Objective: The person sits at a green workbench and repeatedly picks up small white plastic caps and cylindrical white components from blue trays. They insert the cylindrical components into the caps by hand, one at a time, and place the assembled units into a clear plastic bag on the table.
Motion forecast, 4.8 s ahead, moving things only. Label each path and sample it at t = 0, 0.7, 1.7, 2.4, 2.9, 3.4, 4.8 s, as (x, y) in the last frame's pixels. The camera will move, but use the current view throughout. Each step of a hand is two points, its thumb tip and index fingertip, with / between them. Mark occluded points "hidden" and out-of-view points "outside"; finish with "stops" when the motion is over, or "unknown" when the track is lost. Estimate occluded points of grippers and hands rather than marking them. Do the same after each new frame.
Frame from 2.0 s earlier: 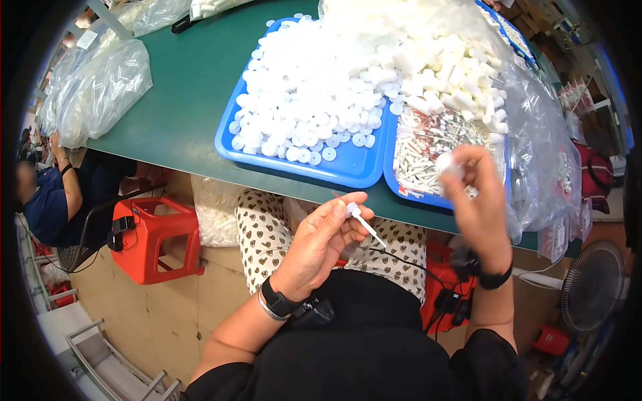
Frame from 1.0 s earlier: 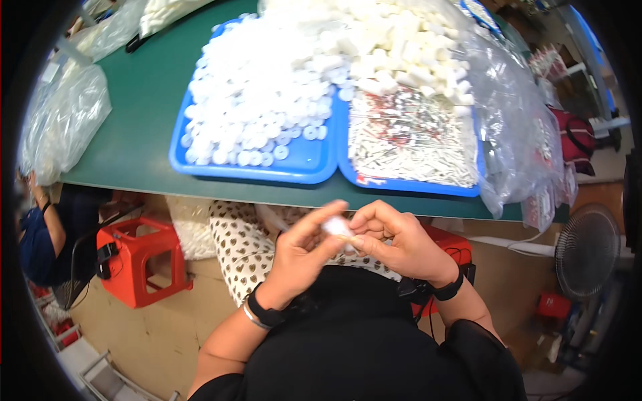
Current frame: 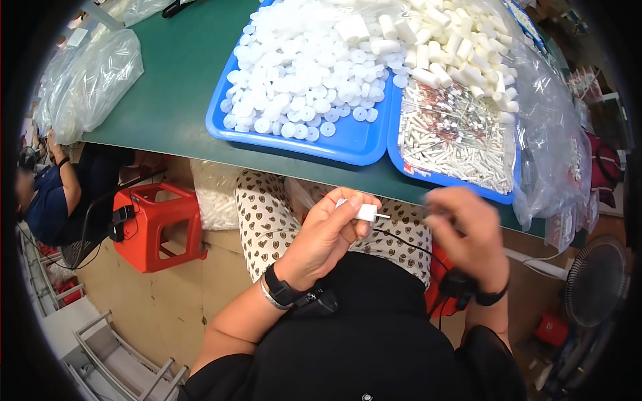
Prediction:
white plastic cylinder: (365, 212) (366, 221) (358, 222) (358, 217) (352, 227) (349, 217) hidden
left hand: (357, 194)/(371, 203) (381, 228)/(381, 201) (345, 204)/(373, 197) (330, 198)/(367, 192) (327, 197)/(364, 195) (336, 205)/(360, 210) (356, 122)/(348, 116)
right hand: (440, 213)/(442, 192) (383, 228)/(377, 212) (357, 232)/(358, 211) (351, 224)/(354, 210) (360, 210)/(342, 235) (347, 221)/(350, 218) (477, 143)/(469, 133)

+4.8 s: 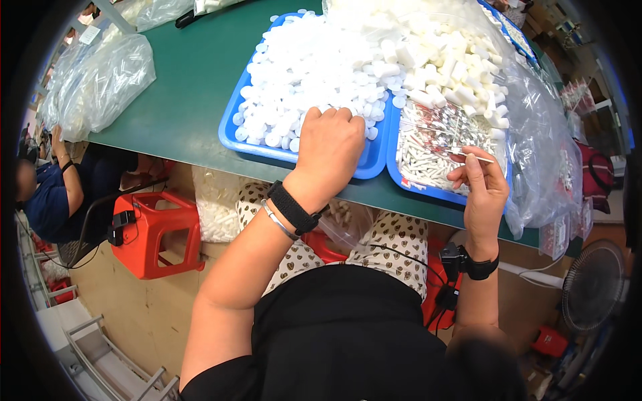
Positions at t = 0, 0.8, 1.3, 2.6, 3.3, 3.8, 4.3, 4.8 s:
round white plastic cap: hidden (370, 199) (362, 208) (359, 213) (351, 199) (352, 196) (369, 207) (362, 203)
white stem with red wires: (473, 156) (429, 202) (404, 213) (370, 226) (371, 207) (372, 204) (381, 213) (376, 212)
left hand: (358, 140)/(351, 134) (360, 196)/(377, 182) (347, 205)/(368, 196) (353, 211)/(368, 208) (343, 200)/(357, 187) (343, 197)/(357, 183) (364, 212)/(374, 189) (355, 203)/(367, 192)
right hand: (468, 159)/(461, 150) (441, 203)/(429, 194) (411, 218)/(403, 209) (405, 208)/(406, 196) (415, 208)/(416, 203) (408, 214)/(409, 208) (392, 214)/(386, 222) (384, 222)/(383, 203)

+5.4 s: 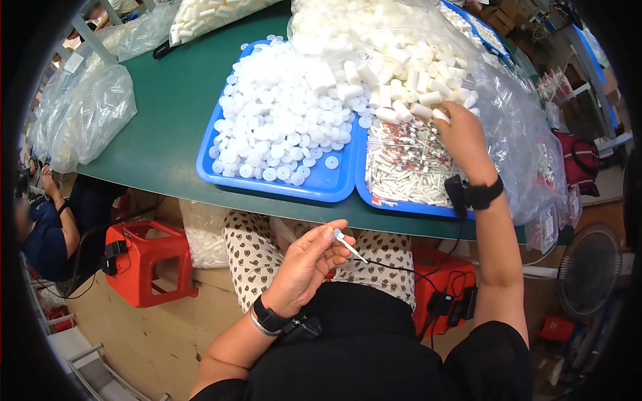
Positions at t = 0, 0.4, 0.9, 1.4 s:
round white plastic cap: (337, 235) (344, 237) (343, 240) (351, 243)
white stem with red wires: (350, 248) (357, 252) (353, 257) (364, 260)
white plastic cylinder: (440, 115) (376, 226) (364, 239) (359, 255)
left hand: (325, 228)/(343, 223) (334, 235)/(354, 224) (339, 239)/(350, 231) (346, 249)/(353, 232)
right hand: (439, 114)/(444, 109) (384, 229)/(378, 215) (365, 248)/(359, 232) (366, 250)/(362, 243)

